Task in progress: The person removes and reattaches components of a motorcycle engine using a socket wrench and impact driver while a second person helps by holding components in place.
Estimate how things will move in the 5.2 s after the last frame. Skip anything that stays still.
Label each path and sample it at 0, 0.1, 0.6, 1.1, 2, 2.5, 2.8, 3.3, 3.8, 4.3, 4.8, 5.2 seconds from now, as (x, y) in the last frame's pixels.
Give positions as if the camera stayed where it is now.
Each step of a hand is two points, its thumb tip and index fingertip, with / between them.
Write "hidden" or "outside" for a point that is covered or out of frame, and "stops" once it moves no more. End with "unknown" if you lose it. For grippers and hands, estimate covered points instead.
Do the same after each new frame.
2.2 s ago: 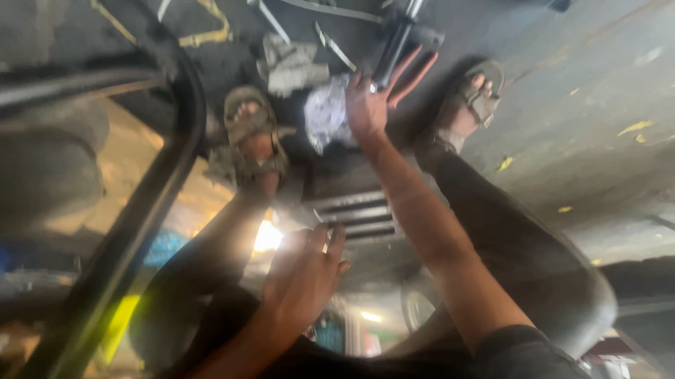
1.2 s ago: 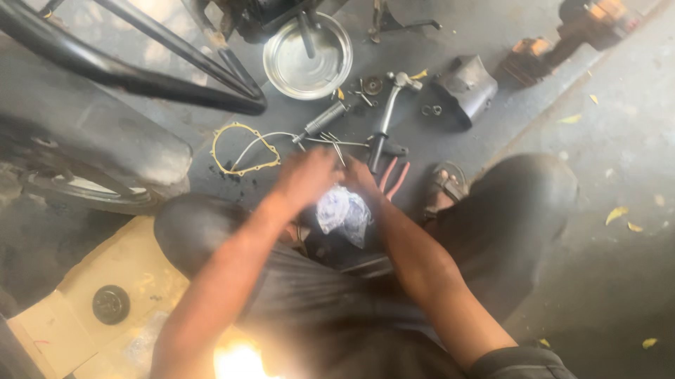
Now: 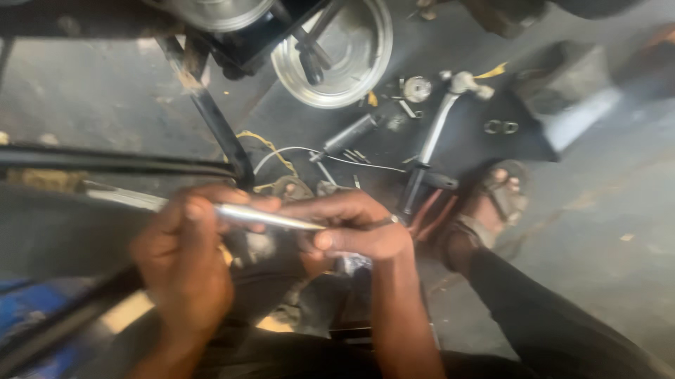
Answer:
T-handle socket wrench: (295, 223) (291, 214) (311, 169) (302, 67) (306, 105) (304, 71) (304, 75) (402, 89) (377, 101) stops
left hand: (196, 196)/(239, 195) (200, 203)/(242, 193) (235, 180)/(248, 146) (291, 222)/(272, 173) (231, 80)/(257, 66) (244, 24)/(241, 82) (232, 28)/(232, 81) (220, 34)/(222, 83) (223, 39)/(225, 81) (218, 38)/(219, 76) (216, 43)/(215, 74) (218, 44)/(216, 70)
right hand: (319, 239)/(279, 212) (314, 228)/(284, 206) (314, 183)/(303, 150) (309, 81)/(283, 54) (308, 117)/(282, 110) (313, 80)/(324, 128) (322, 67)/(332, 113) (312, 67)/(335, 121) (338, 74)/(365, 111) (338, 73)/(366, 116) (309, 73)/(346, 122) (315, 70)/(347, 112)

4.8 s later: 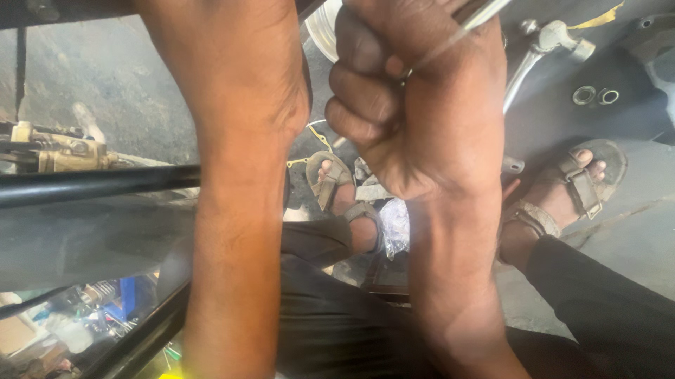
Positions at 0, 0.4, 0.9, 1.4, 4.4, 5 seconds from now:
right hand: outside/(417, 58) outside/(415, 47) (374, 8)/(410, 57) outside/(436, 56) unknown

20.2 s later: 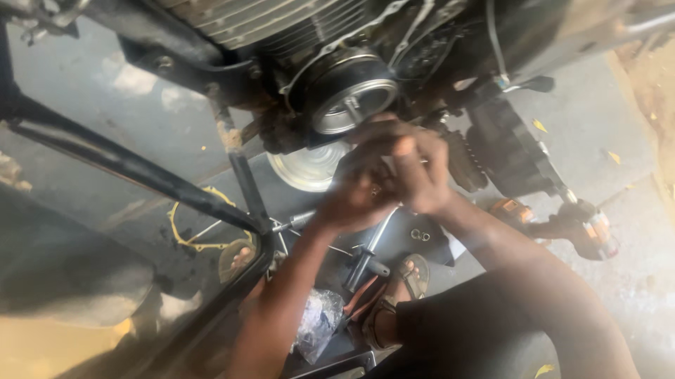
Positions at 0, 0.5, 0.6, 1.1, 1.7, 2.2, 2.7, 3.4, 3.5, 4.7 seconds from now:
T-handle socket wrench: (358, 118) (323, 115) (321, 101) (331, 94) (330, 116) (350, 140) (373, 124) (370, 178) (378, 195) (368, 181)
left hand: (399, 183)/(393, 141) (349, 150)/(343, 120) (345, 150)/(341, 126) (319, 149)/(334, 139) (319, 189)/(340, 201) (325, 186)/(353, 207) (374, 158)/(399, 194) (348, 129)/(369, 163) (350, 128)/(366, 165) (351, 113)/(372, 142)
right hand: (396, 146)/(358, 138) (336, 177)/(308, 162) (336, 168)/(306, 153) (330, 138)/(309, 153) (324, 165)/(315, 192) (283, 217)/(316, 223) (278, 234)/(312, 209) (365, 218)/(386, 176) (375, 233)/(401, 209) (383, 229)/(404, 211)

